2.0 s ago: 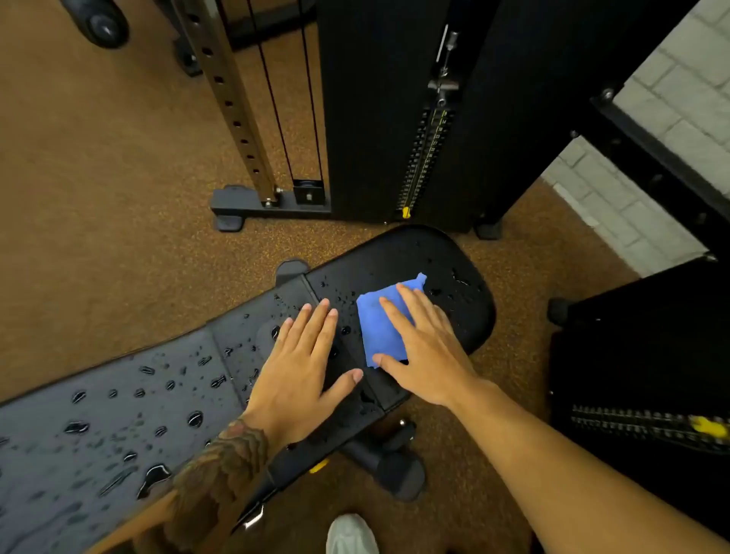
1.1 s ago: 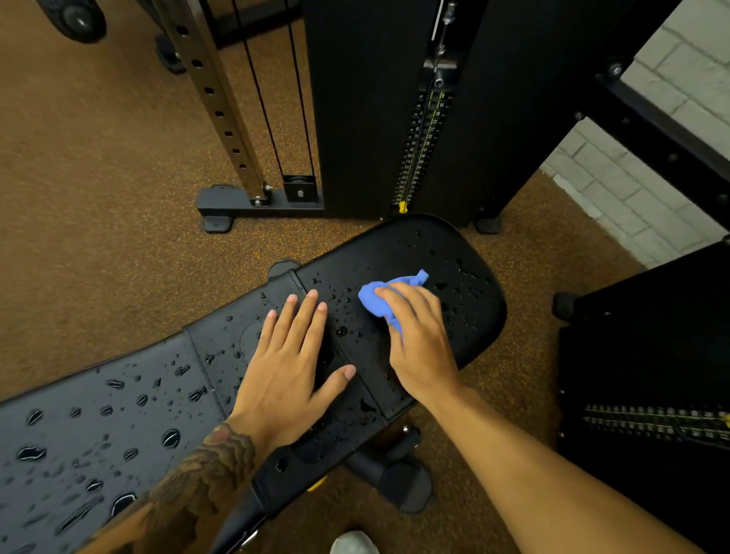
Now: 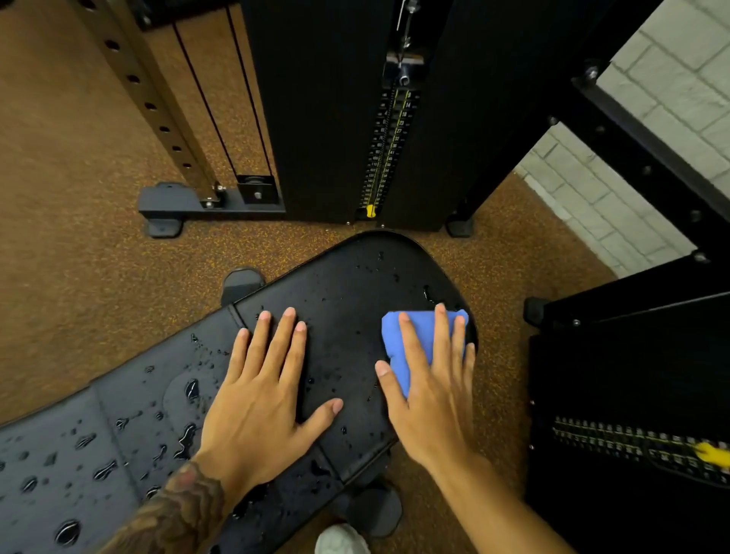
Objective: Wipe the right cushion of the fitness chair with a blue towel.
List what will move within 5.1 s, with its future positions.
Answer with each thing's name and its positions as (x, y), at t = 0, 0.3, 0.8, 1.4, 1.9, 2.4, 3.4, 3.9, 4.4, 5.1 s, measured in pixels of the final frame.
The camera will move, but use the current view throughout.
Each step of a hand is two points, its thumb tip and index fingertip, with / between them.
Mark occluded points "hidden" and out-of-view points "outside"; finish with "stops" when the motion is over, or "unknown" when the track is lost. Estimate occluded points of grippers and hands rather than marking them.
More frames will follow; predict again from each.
blue towel: (420, 345) (412, 274) (360, 297) (406, 249) (385, 368) (406, 277) (352, 294) (391, 257) (289, 348) (313, 335)
left hand: (338, 400)/(299, 327) (339, 397)/(292, 326) (339, 399)/(292, 327) (340, 397)/(291, 326) (315, 407)/(245, 332) (316, 406)/(244, 332) (315, 409)/(247, 334) (316, 405)/(248, 333) (285, 430)/(210, 353) (263, 487)/(194, 397)
right hand: (383, 364)/(405, 318) (377, 288)/(400, 245) (334, 329)/(337, 277) (373, 261)/(392, 224) (367, 413)/(358, 358) (370, 291)/(391, 249) (323, 317)/(331, 265) (362, 266)/(373, 229) (271, 385)/(264, 338) (279, 358)/(287, 304)

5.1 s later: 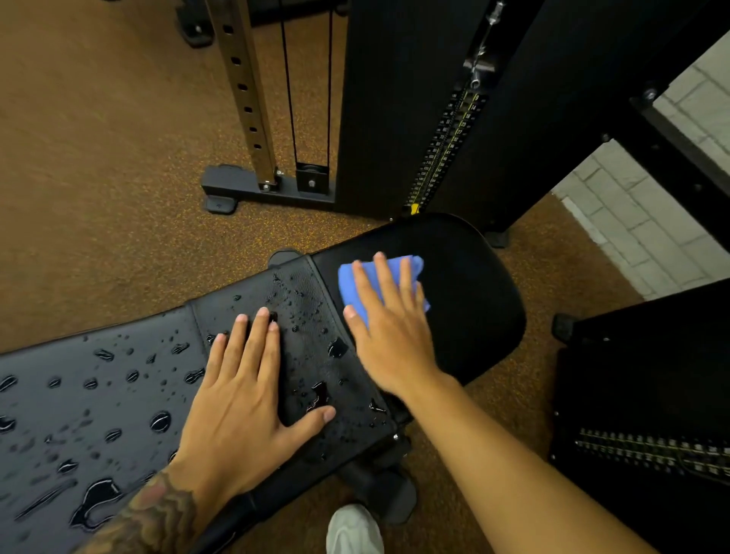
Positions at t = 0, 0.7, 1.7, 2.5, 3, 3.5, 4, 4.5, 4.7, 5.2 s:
blue towel: (381, 289) (392, 349) (405, 415) (446, 249) (399, 309) (447, 257) (454, 292) (430, 298) (433, 227) (331, 266)
left hand: (333, 408)/(274, 326) (328, 413)/(267, 330) (327, 412)/(266, 334) (328, 406)/(266, 337) (360, 367)/(303, 297) (362, 365)/(303, 286) (361, 369)/(306, 287) (356, 369)/(303, 285) (353, 368)/(302, 282) (299, 354)/(250, 287)
right hand: (349, 305)/(361, 259) (365, 376)/(372, 328) (371, 436)/(393, 383) (406, 254)/(433, 218) (372, 334)/(378, 287) (413, 265)/(434, 230) (430, 303)/(441, 262) (412, 317)/(413, 277) (410, 233)/(419, 207) (320, 282)/(312, 250)

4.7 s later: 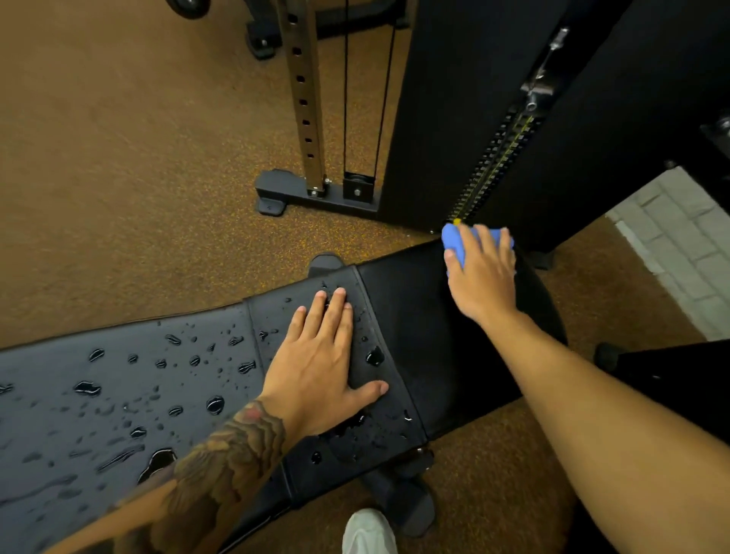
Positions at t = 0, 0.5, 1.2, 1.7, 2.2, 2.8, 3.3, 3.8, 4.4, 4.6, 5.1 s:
blue towel: (476, 248) (375, 278) (312, 332) (364, 304) (374, 312) (358, 325) (355, 427) (328, 440) (422, 321) (371, 282) (432, 408)
left hand: (389, 379)/(347, 292) (341, 360)/(301, 292) (253, 361)/(225, 302) (253, 361)/(228, 298) (241, 372)/(227, 292) (230, 379)/(218, 291) (235, 382)/(223, 293) (243, 386)/(226, 294) stops
right hand: (453, 251)/(464, 227) (364, 293)/(358, 262) (288, 367)/(294, 317) (317, 309)/(361, 272) (342, 322)/(363, 285) (328, 332)/(351, 295) (325, 439)/(348, 390) (298, 472)/(312, 414) (394, 322)/(415, 294) (345, 293)/(359, 261) (411, 429)/(418, 381)

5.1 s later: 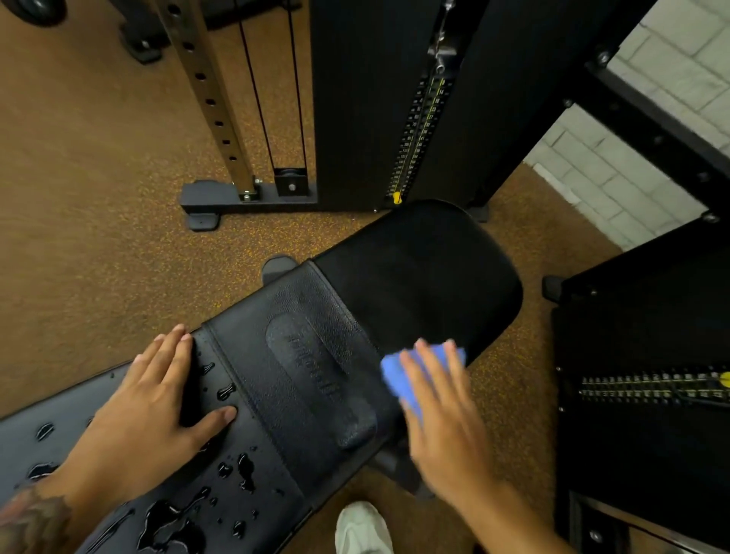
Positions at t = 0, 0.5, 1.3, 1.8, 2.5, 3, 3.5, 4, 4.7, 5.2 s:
blue towel: (421, 375) (415, 339) (441, 329) (254, 416) (177, 346) (194, 389) (199, 411) (172, 515) outside (192, 468)
left hand: (232, 406)/(184, 327) (230, 409)/(184, 325) (232, 411)/(187, 330) (207, 437)/(182, 335) (3, 511)/outside (2, 507)/outside outside (4, 526)/outside (13, 528)/outside (9, 530)/outside
right hand: (406, 400)/(402, 354) (403, 358)/(399, 318) (421, 337)/(423, 301) (240, 459)/(224, 406) (124, 365)/(138, 320) (162, 415)/(178, 364) (163, 438)/(185, 379) outside/(139, 492) outside (150, 502)/(164, 444)

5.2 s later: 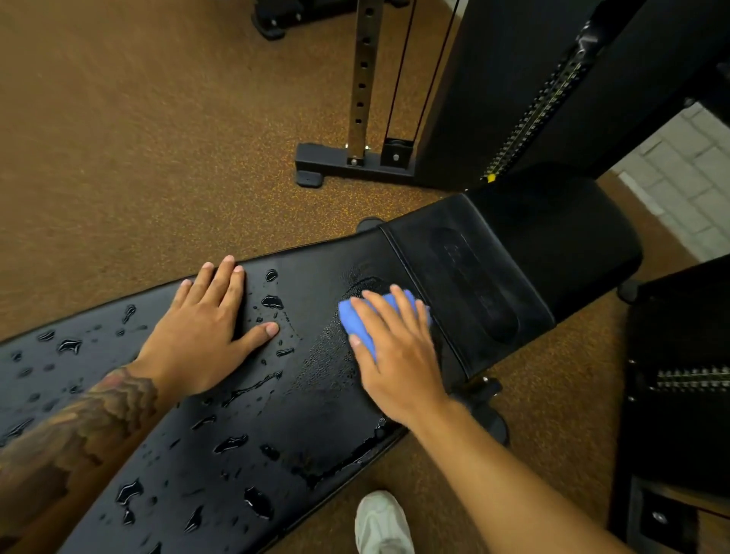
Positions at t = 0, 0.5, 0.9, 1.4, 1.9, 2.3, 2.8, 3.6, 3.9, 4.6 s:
blue towel: (382, 321) (402, 359) (294, 425) (342, 367) (403, 257) (324, 292) (407, 376) (356, 276) (322, 335) (226, 371)
left hand: (272, 324)/(237, 260) (271, 322)/(237, 260) (272, 324)/(237, 263) (272, 325)/(236, 262) (272, 324)/(237, 260) (271, 324)/(237, 262) (272, 330)/(238, 261) (232, 361)/(197, 293) (190, 373)/(157, 298) (142, 379)/(116, 308)
right hand: (355, 336)/(356, 303) (385, 379)/(379, 338) (272, 468)/(254, 414) (329, 394)/(315, 350) (385, 270)/(392, 239) (306, 314)/(298, 277) (387, 398)/(380, 351) (323, 292)/(332, 259) (329, 348)/(305, 317) (207, 401)/(184, 362)

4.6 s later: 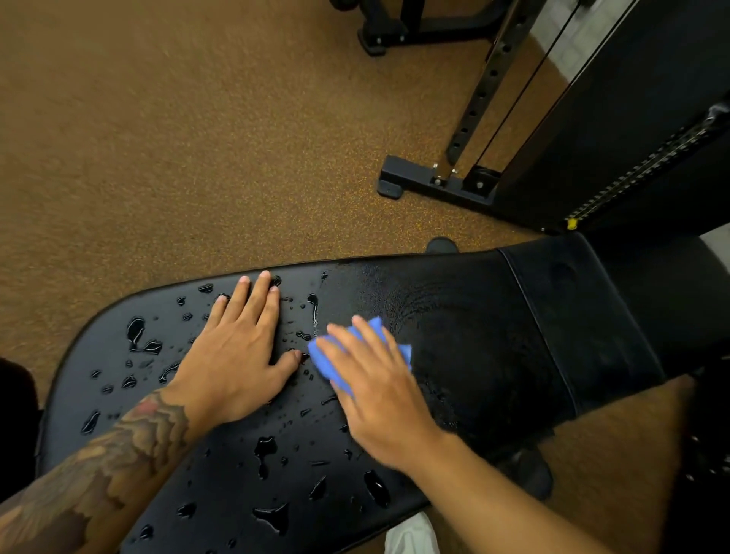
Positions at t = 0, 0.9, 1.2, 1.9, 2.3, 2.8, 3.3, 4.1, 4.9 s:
blue towel: (359, 355) (378, 344) (460, 368) (460, 356) (405, 420) (408, 445) (439, 400) (443, 417) (447, 339)
left hand: (301, 345)/(274, 276) (302, 348)/(275, 279) (306, 347)/(277, 280) (311, 373)/(291, 307) (313, 393)/(289, 327) (315, 395)/(293, 330) (311, 397)/(291, 332) (316, 402)/(293, 332) (320, 404)/(294, 329)
right hand: (339, 379)/(323, 338) (359, 369)/(348, 323) (442, 388)/(430, 346) (443, 378)/(431, 338) (391, 448)/(370, 401) (390, 470)/(374, 420) (422, 424)/(412, 378) (437, 445)/(413, 401) (438, 360)/(418, 324)

